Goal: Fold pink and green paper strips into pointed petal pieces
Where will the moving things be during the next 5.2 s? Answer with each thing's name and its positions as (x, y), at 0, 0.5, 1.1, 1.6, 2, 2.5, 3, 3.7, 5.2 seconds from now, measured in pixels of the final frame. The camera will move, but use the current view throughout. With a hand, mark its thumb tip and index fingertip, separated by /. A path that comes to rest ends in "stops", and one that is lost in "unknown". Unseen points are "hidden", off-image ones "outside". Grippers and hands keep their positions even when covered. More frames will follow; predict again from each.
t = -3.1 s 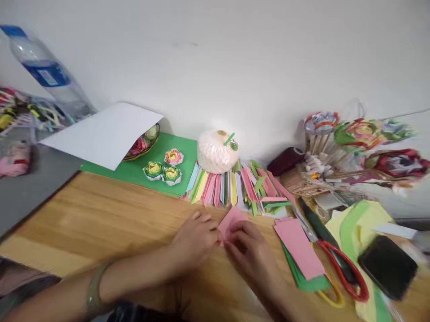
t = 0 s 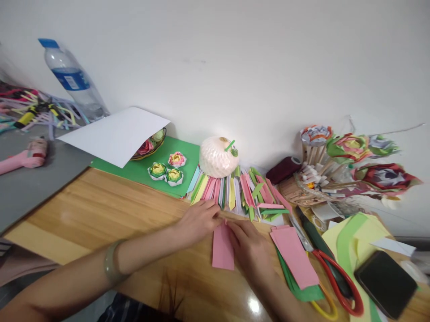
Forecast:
pink paper strip: (224, 247) (223, 247) (223, 247) (224, 247) (225, 248) (225, 247) (220, 247) (230, 228) (228, 224)
left hand: (219, 221)/(219, 221) (221, 221)/(219, 220) (223, 222)/(219, 221) (222, 224)/(221, 224) (219, 233)/(222, 230) (218, 231)/(223, 226) (219, 230)/(224, 224) (221, 230)/(222, 229) (217, 237)/(216, 239)
right hand: (234, 230)/(224, 223) (235, 235)/(224, 228) (233, 234)/(223, 228) (232, 234)/(222, 229) (232, 233)/(221, 222) (237, 234)/(223, 221) (243, 242)/(228, 231) (236, 240)/(229, 241) (227, 232)/(230, 239)

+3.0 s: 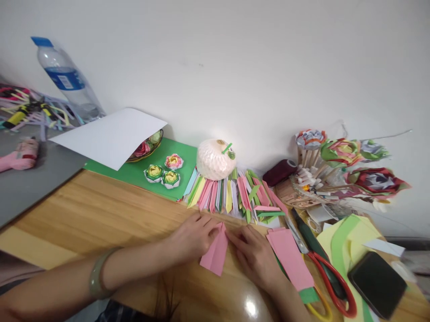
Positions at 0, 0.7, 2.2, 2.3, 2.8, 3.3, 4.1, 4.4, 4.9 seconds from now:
pink paper strip: (216, 250) (226, 231) (225, 227) (225, 227) (225, 226) (226, 227) (223, 251) stops
left hand: (215, 233)/(220, 227) (218, 233)/(219, 232) (213, 240)/(213, 242) (212, 240)/(212, 242) (217, 242)/(215, 243) (216, 243)/(214, 243) (214, 238)/(220, 234) (215, 238)/(222, 232) (214, 234)/(222, 227)
right hand: (239, 244)/(225, 234) (232, 243)/(226, 244) (224, 235)/(226, 242) (224, 236)/(226, 242) (224, 235)/(228, 243) (234, 241)/(225, 240) (234, 231)/(228, 229) (231, 232)/(230, 227) (233, 233)/(227, 231)

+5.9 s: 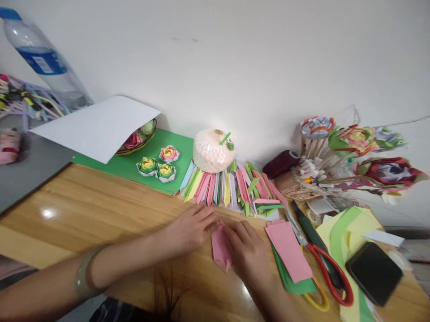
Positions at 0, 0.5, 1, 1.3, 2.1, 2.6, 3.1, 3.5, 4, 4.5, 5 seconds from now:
pink paper strip: (222, 247) (223, 247) (222, 246) (223, 246) (224, 246) (222, 221) stops
left hand: (214, 230)/(220, 223) (215, 234)/(221, 227) (213, 234)/(219, 228) (213, 233)/(219, 229) (214, 232)/(218, 230) (211, 224)/(210, 225) (212, 223)/(208, 226) stops
right hand: (227, 236)/(221, 233) (230, 234)/(222, 232) (232, 233)/(220, 216) (239, 235)/(224, 229) (242, 231)/(232, 233) (238, 232)/(234, 229) (237, 233)/(231, 223) (236, 231)/(230, 231) (236, 229)/(234, 233) stops

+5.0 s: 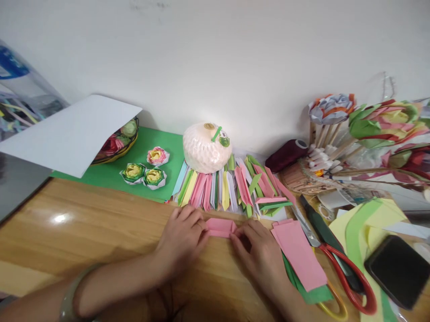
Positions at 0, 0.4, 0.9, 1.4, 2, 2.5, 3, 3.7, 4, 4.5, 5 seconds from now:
left hand: (207, 227)/(205, 230) (207, 225)/(205, 229) (207, 224)/(204, 230) (210, 232)/(216, 232) (206, 240)/(210, 234) (200, 242)/(212, 236) unknown
right hand: (234, 233)/(236, 240) (235, 231)/(237, 240) (235, 231)/(237, 240) (235, 230)/(239, 238) (239, 233)/(238, 237) (230, 252)/(212, 235) (229, 250)/(213, 234) (225, 251)/(213, 233) (232, 253)/(220, 236) (239, 249)/(230, 237) (240, 251)/(228, 242)

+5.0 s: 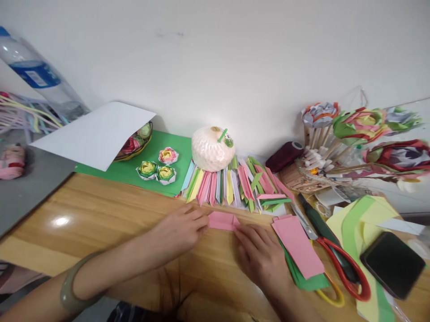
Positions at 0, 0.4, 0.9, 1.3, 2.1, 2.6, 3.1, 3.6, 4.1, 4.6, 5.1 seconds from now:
pink paper strip: (222, 221) (228, 221) (224, 233) (223, 235) (220, 225) (220, 225) (220, 224) (221, 221) stops
left hand: (204, 231)/(208, 226) (209, 229)/(211, 223) (209, 230)/(215, 225) (219, 239)/(212, 241) (207, 222)/(211, 224) (209, 228)/(210, 224) (211, 225)/(210, 224) (210, 220)/(212, 224) (211, 218)/(211, 224) (209, 217)/(210, 223) (207, 215)/(208, 218)
right hand: (244, 240)/(232, 233) (236, 266)/(217, 262) (238, 242)/(228, 237) (235, 243)/(225, 235) (235, 237)/(227, 227) (235, 230)/(232, 231) (233, 230)/(230, 228) (234, 226)/(232, 229) (234, 224)/(232, 227) (234, 219)/(232, 224) (235, 219)/(232, 223)

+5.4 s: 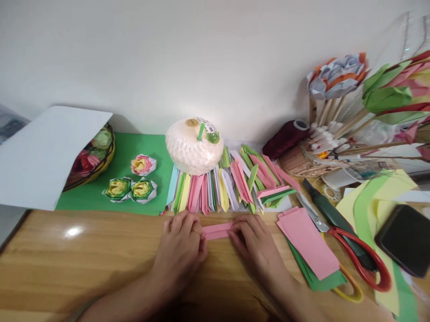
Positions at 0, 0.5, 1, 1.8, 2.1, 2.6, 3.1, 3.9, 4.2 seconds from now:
pink paper strip: (217, 231) (217, 232) (219, 232) (219, 235) (217, 234) (215, 231) (222, 236) (222, 246) (220, 248)
left hand: (199, 233)/(201, 236) (191, 234)/(204, 238) (210, 253)/(217, 234) (210, 247)/(213, 240) (209, 239)/(211, 241) (204, 227)/(204, 230) (207, 231)/(208, 237) (214, 249)/(215, 240) (214, 250)/(215, 244)
right hand: (233, 228)/(231, 233) (234, 228)/(232, 234) (227, 248)/(222, 230) (234, 247)/(225, 235) (231, 240)/(226, 238) (228, 227)/(228, 229) (232, 236)/(230, 240) (235, 247)/(226, 246) (230, 249)/(222, 248)

